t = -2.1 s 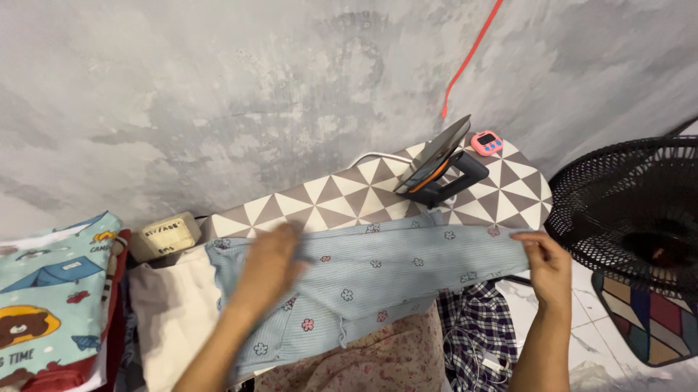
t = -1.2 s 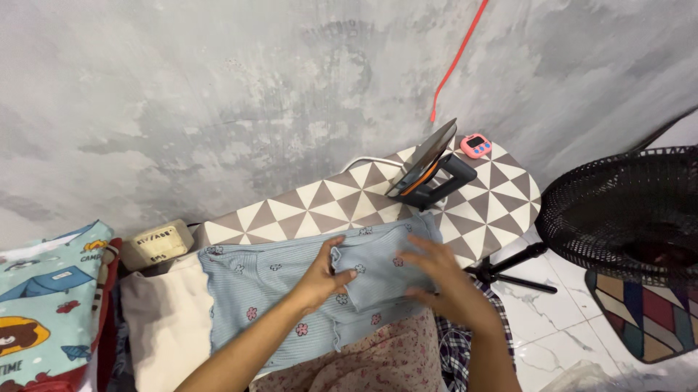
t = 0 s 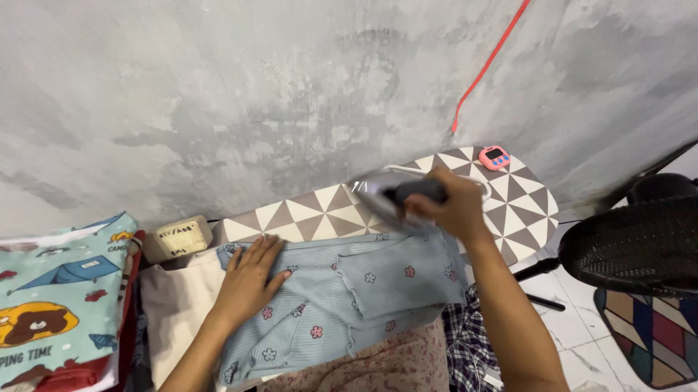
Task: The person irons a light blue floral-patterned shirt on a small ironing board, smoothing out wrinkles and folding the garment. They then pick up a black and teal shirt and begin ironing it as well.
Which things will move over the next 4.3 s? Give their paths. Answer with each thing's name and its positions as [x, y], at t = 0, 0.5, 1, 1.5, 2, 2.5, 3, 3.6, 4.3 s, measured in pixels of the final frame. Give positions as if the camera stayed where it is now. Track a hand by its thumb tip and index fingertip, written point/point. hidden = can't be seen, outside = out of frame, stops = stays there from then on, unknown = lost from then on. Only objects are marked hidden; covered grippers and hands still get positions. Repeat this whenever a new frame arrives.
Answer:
black and orange clothes iron: [406, 199] [421, 262] [343, 255] [368, 244] [370, 287] [353, 286] [407, 299] [431, 293] [504, 194]
left hand: [289, 274]/[280, 242] [267, 265]/[259, 255] [260, 258]/[256, 243] [258, 259]/[254, 247] [259, 258]/[257, 244] [258, 258]/[257, 245] [260, 256]/[260, 240] [261, 254]/[259, 239] [385, 321]/[386, 273]
right hand: [412, 200]/[426, 188] [395, 253]/[410, 234] [312, 258]/[327, 230] [336, 243]/[354, 225] [335, 287]/[355, 264] [325, 297]/[342, 271] [386, 321]/[395, 295] [417, 322]/[423, 299] [550, 177]/[537, 190]

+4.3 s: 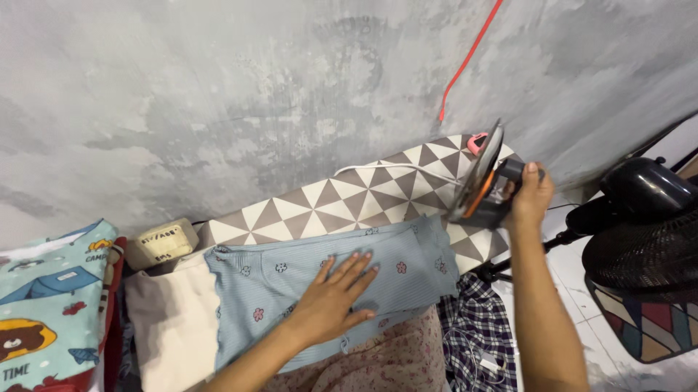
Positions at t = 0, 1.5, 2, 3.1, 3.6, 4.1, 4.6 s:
light blue floral shirt: [333, 283] [361, 283] [329, 285] stops
left hand: [375, 317]/[374, 268] [397, 343]/[379, 272] [398, 356]/[390, 311] [314, 245]/[308, 230] [313, 244]/[312, 243] [308, 244]/[307, 237] [305, 250]/[306, 246]
right hand: [532, 164]/[520, 177] [449, 254]/[449, 243] [338, 275]/[336, 234] [332, 339]/[319, 297] [325, 311]/[318, 290] [330, 325]/[314, 281] [333, 310]/[328, 286]

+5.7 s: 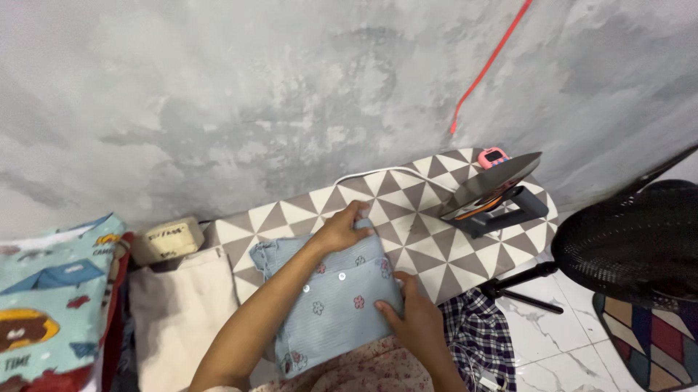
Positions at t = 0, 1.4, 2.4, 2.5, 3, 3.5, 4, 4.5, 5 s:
black and orange clothes iron: [496, 198] [372, 232] [311, 240] [313, 240] [342, 232] [402, 227] [375, 287] [332, 311] [393, 299]
left hand: [370, 231]/[366, 210] [299, 278]/[276, 243] [252, 232]/[253, 223] [251, 233]/[252, 223] [260, 237]/[259, 227] [288, 245]/[281, 233] stops
right hand: [377, 300]/[395, 273] [355, 238]/[372, 210] [292, 247]/[310, 222] [294, 247]/[313, 219] [315, 232]/[337, 210] [382, 235]/[409, 212] [352, 307]/[373, 277] [314, 349]/[333, 310] [379, 327]/[397, 297]

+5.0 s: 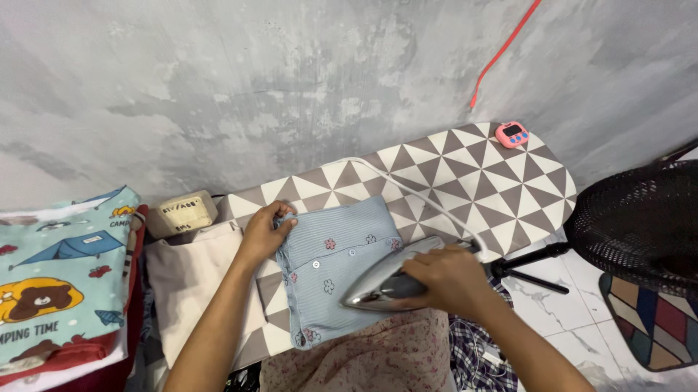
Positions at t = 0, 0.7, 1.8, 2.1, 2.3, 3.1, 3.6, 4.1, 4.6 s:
light blue floral shirt: [344, 269] [344, 269] [351, 246] [331, 139] [329, 200] [314, 235] stops
black and orange clothes iron: [409, 281] [368, 308] [499, 223] [501, 213] [502, 208] [386, 200] [338, 179] [392, 194] [351, 177]
left hand: [296, 221]/[292, 212] [296, 221]/[292, 213] [357, 189]/[362, 170] [324, 154]/[334, 126] [350, 244]/[369, 234] [376, 299]/[382, 265] [371, 306]/[380, 270] [294, 168]/[286, 153] [282, 158]/[278, 158]
right hand: [393, 308]/[412, 278] [375, 358]/[367, 324] [504, 215]/[525, 193] [510, 204]/[530, 191] [510, 196]/[529, 190] [357, 198]/[379, 177] [304, 165]/[333, 152] [367, 185]/[395, 172] [325, 167]/[354, 158]

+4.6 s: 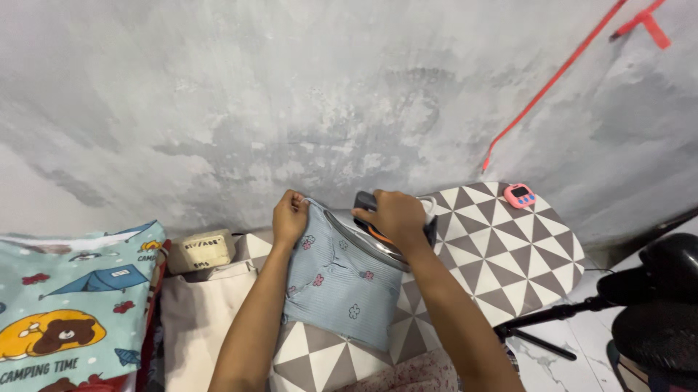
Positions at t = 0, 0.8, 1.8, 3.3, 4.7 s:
black and orange clothes iron: [378, 226] [391, 259] [462, 221] [487, 232] [487, 232]
left hand: [306, 201]/[302, 201] [306, 201]/[303, 202] [346, 259]/[340, 235] [334, 273]/[335, 239] [333, 264]/[316, 230]
right hand: [352, 215]/[379, 208] [368, 256]/[393, 241] [476, 200]/[480, 203] [340, 268]/[339, 260] [335, 270]/[340, 265]

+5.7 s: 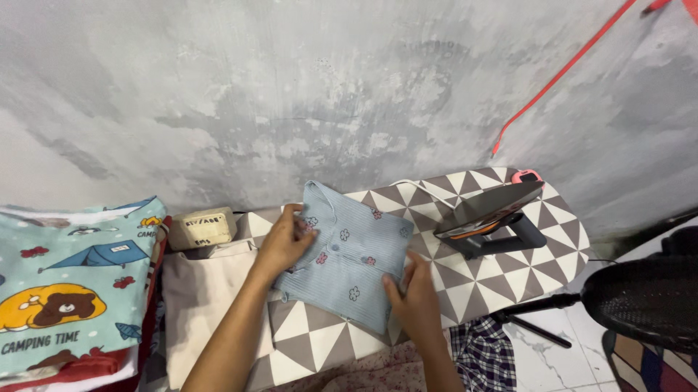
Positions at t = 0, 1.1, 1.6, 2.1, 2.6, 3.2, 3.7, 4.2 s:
light blue floral shirt: [342, 257] [359, 266] stops
black and orange clothes iron: [493, 221] [488, 221] [427, 294] [370, 306] [374, 313] [379, 312] [409, 313] [500, 254]
left hand: [318, 235]/[305, 210] [306, 323]/[323, 286] [298, 333]/[311, 294] [293, 330]/[307, 295] [293, 303]/[288, 273] [291, 316]/[279, 316] [287, 318]/[276, 317] [363, 330]/[371, 284]
right hand: [383, 278]/[405, 249] [517, 226]/[510, 228] [397, 289]/[418, 270] [336, 322]/[360, 299] [337, 320]/[359, 288] [344, 328]/[369, 306] [376, 325]/[400, 308] [525, 225]/[518, 232]

